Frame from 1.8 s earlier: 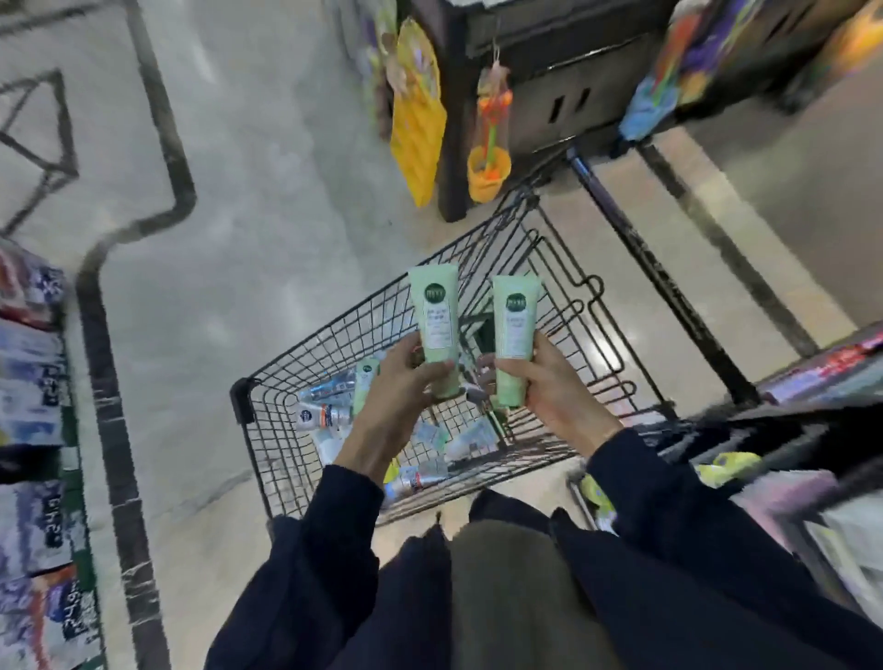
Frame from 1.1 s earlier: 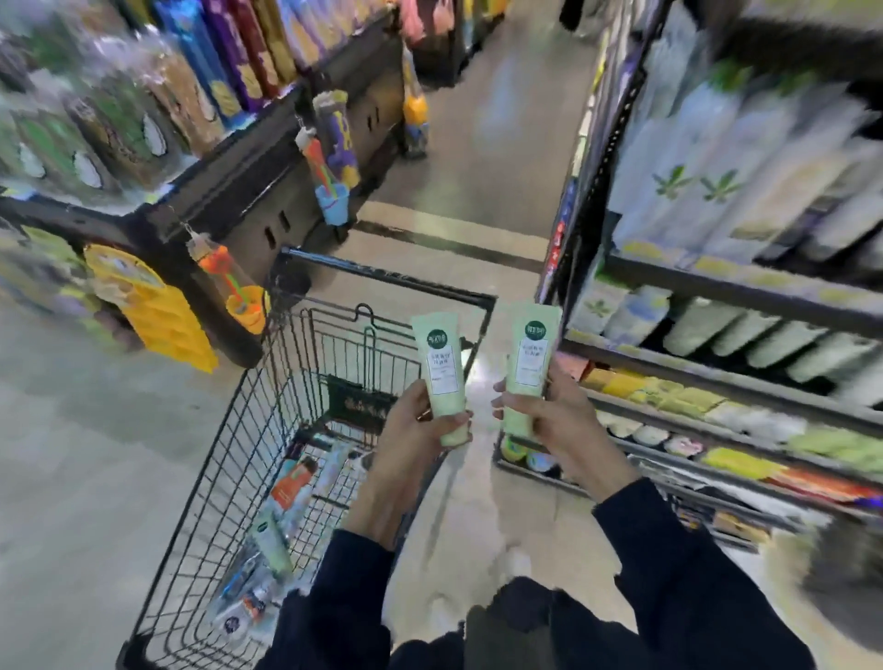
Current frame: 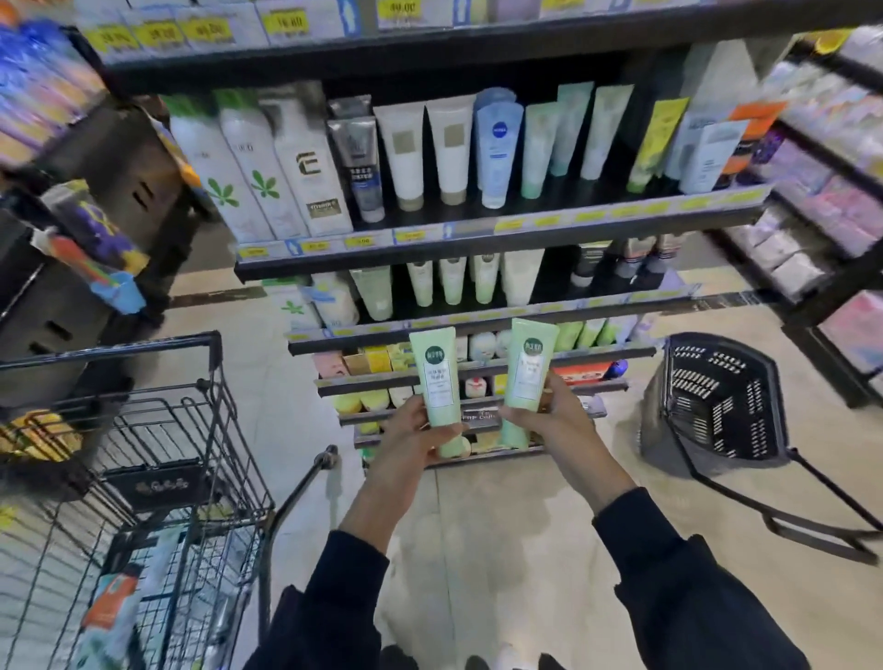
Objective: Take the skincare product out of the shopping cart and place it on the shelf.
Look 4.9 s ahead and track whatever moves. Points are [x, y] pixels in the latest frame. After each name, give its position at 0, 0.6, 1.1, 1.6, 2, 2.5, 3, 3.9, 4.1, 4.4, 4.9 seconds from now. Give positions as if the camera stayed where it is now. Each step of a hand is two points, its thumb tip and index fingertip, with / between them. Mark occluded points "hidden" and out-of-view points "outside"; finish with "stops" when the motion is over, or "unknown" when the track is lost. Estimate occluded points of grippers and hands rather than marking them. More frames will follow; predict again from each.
pale green tube with dark round logo: [439, 390] [427, 346] [418, 299] [422, 282] stops
pale green tube with dark round logo: [526, 380] [504, 332] [489, 319] [496, 322] [503, 326] [504, 329] [482, 312] [458, 278] stops
left hand: [461, 433]/[450, 396] [448, 382]/[438, 355] [438, 333]/[425, 314] [433, 306]/[420, 289] [431, 310]/[418, 295] [429, 314]/[418, 301] [413, 325]/[405, 311] [411, 332]/[404, 320] stops
right hand: [496, 412]/[518, 371] [483, 366]/[499, 330] [469, 352]/[486, 322] [480, 355]/[494, 324] [487, 358]/[500, 330] [489, 362]/[503, 331] [467, 345]/[482, 319] [446, 293]/[472, 270] [447, 303]/[463, 284] [445, 305]/[462, 288] [447, 305]/[461, 295]

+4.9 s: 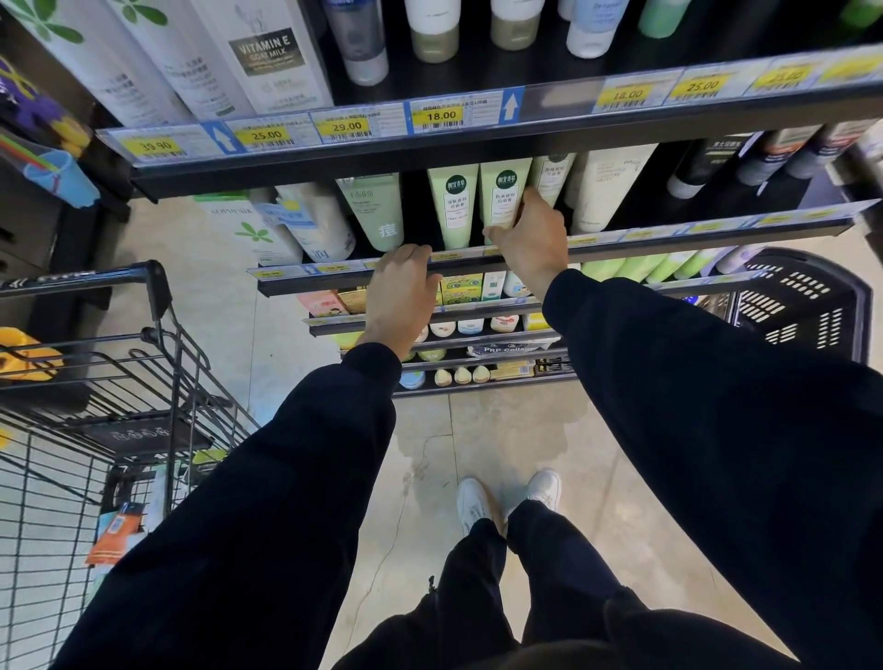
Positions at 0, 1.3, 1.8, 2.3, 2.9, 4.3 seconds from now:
pale green tube with dark round logo: [118, 606] [118, 606] [118, 606] [118, 606] [118, 606] [84, 607]
left hand: [432, 274]/[423, 256] [255, 555]/[225, 534] outside outside outside outside
right hand: [486, 231]/[509, 214] [360, 469]/[330, 424] [188, 649]/[157, 613] [43, 662]/[26, 636] outside [85, 636]/[96, 608]

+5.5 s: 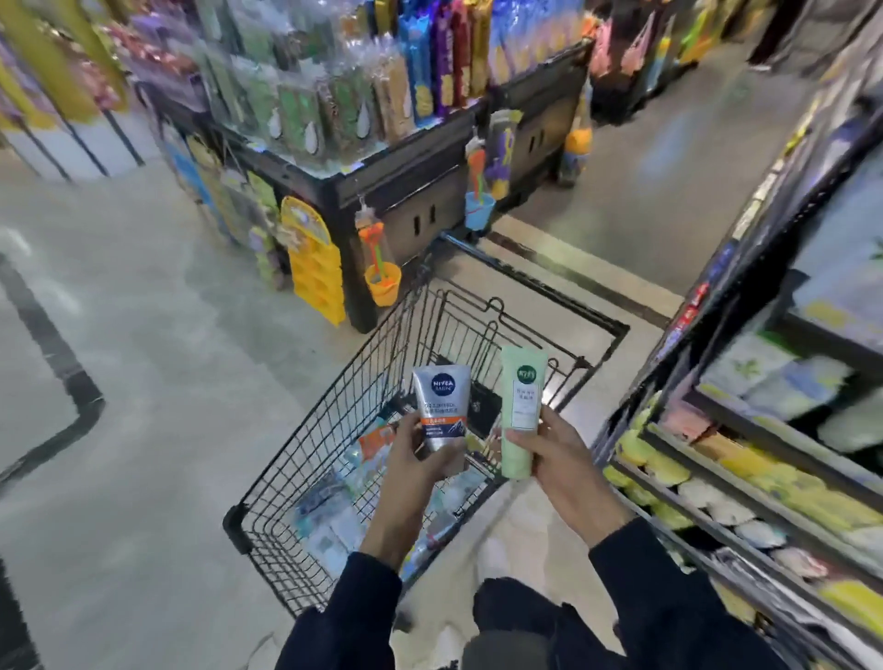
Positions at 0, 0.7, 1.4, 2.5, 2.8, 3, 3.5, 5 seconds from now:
pale green tube with dark round logo: [521, 410] outside outside outside outside outside outside outside
silver Nivea Men tube with orange stripe: [443, 412] outside outside outside outside outside outside outside
left hand: [461, 446]/[442, 415] outside outside outside outside outside outside outside
right hand: [506, 438]/[508, 407] outside outside outside outside outside outside outside

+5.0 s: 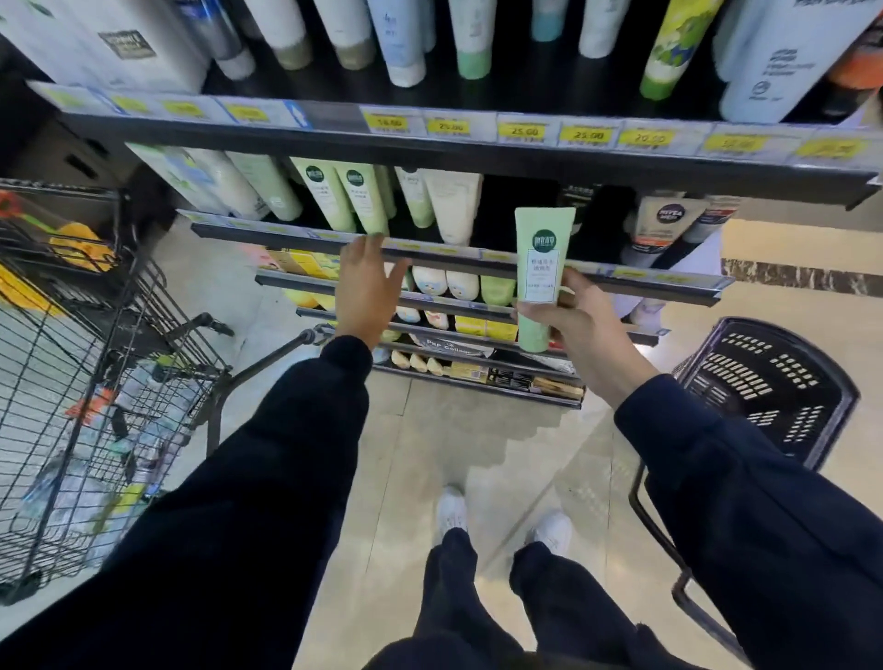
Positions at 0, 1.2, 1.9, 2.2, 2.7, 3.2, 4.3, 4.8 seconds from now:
pale green tube with dark round logo: [539, 276] [397, 202] [395, 208] [398, 200] [403, 198] [400, 199] [382, 197] [382, 197]
left hand: [404, 258]/[380, 240] [359, 256]/[346, 239] [359, 256]/[346, 239] [358, 255]/[346, 238] [358, 256]/[346, 237] [356, 257]/[345, 236] [330, 283]/[318, 262] [133, 344]/[127, 332]
right hand: [514, 305]/[530, 272] [383, 229]/[403, 204] [396, 231]/[410, 214] [400, 224]/[413, 219] [402, 225]/[414, 218] [402, 233]/[406, 223] [364, 277]/[384, 252] [188, 328]/[193, 286]

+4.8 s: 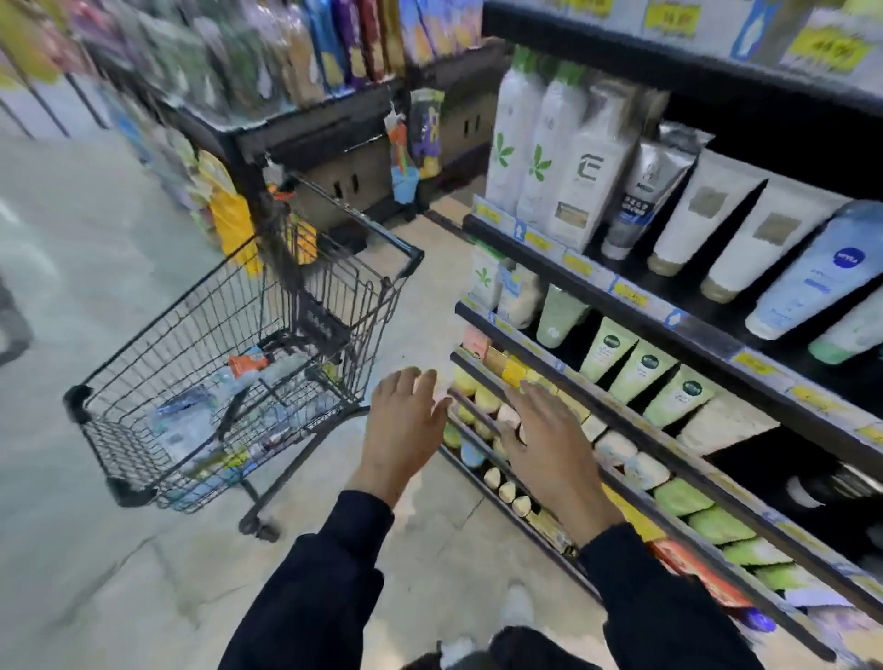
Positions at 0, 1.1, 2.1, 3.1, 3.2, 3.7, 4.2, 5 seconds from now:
white and mint tube with green cap: hidden [267, 411] [267, 411] [270, 411] [269, 411] [247, 392] [210, 335] [213, 219]
black and lime tube with white cap: hidden [319, 373] [319, 373] [309, 375] [306, 373] [287, 356] [261, 295] [280, 235]
left hand: [442, 399]/[428, 381] [275, 358]/[257, 353] [234, 381]/[228, 386] [245, 400]/[239, 413] [248, 401]/[246, 411] [238, 389]/[231, 387] [208, 328]/[204, 335] [210, 234]/[205, 210]
right hand: [502, 418]/[511, 384] [323, 315]/[316, 304] [272, 334]/[276, 335] [304, 363]/[302, 362] [296, 361]/[297, 360] [281, 345]/[273, 338] [249, 278]/[251, 277] [249, 213]/[260, 204]

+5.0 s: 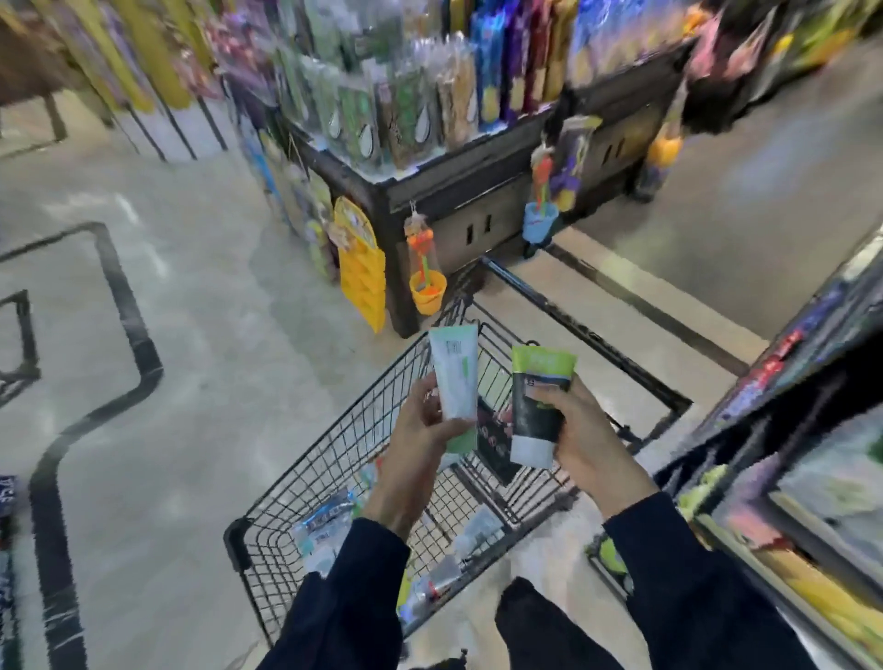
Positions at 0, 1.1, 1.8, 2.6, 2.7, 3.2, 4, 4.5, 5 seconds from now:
white and mint tube with green cap: [457, 387] outside hidden hidden hidden hidden outside outside hidden
black and lime tube with white cap: [538, 405] outside hidden hidden hidden hidden hidden hidden hidden
left hand: [470, 427]/[457, 384] outside unknown
right hand: [522, 395]/[526, 372] outside unknown

